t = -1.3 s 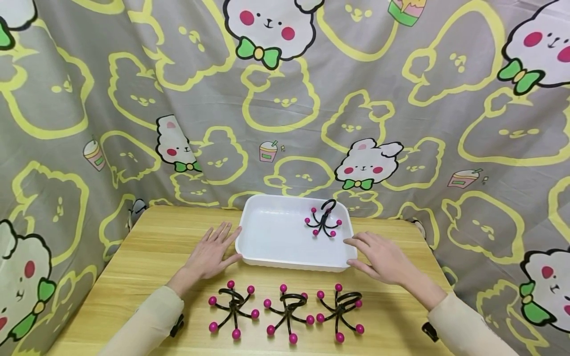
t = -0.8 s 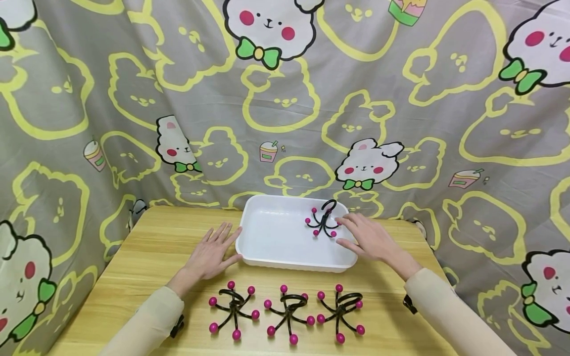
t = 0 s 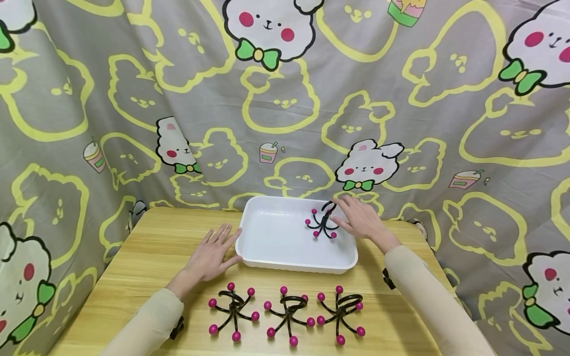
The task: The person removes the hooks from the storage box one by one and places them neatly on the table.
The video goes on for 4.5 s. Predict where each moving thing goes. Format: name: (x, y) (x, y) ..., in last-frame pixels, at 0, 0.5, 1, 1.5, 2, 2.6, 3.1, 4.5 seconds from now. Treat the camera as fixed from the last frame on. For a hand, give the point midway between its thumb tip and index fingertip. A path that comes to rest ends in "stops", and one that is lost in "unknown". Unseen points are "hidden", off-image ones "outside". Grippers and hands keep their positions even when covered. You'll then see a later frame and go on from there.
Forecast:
black multi-prong hook with pink ball tips: (323, 222) (323, 222) (324, 222) (324, 221) (334, 223) (353, 233) (369, 246) (390, 313)
right hand: (333, 209) (329, 205) (329, 207) (332, 208) (343, 206) (363, 216) (384, 231) (409, 304)

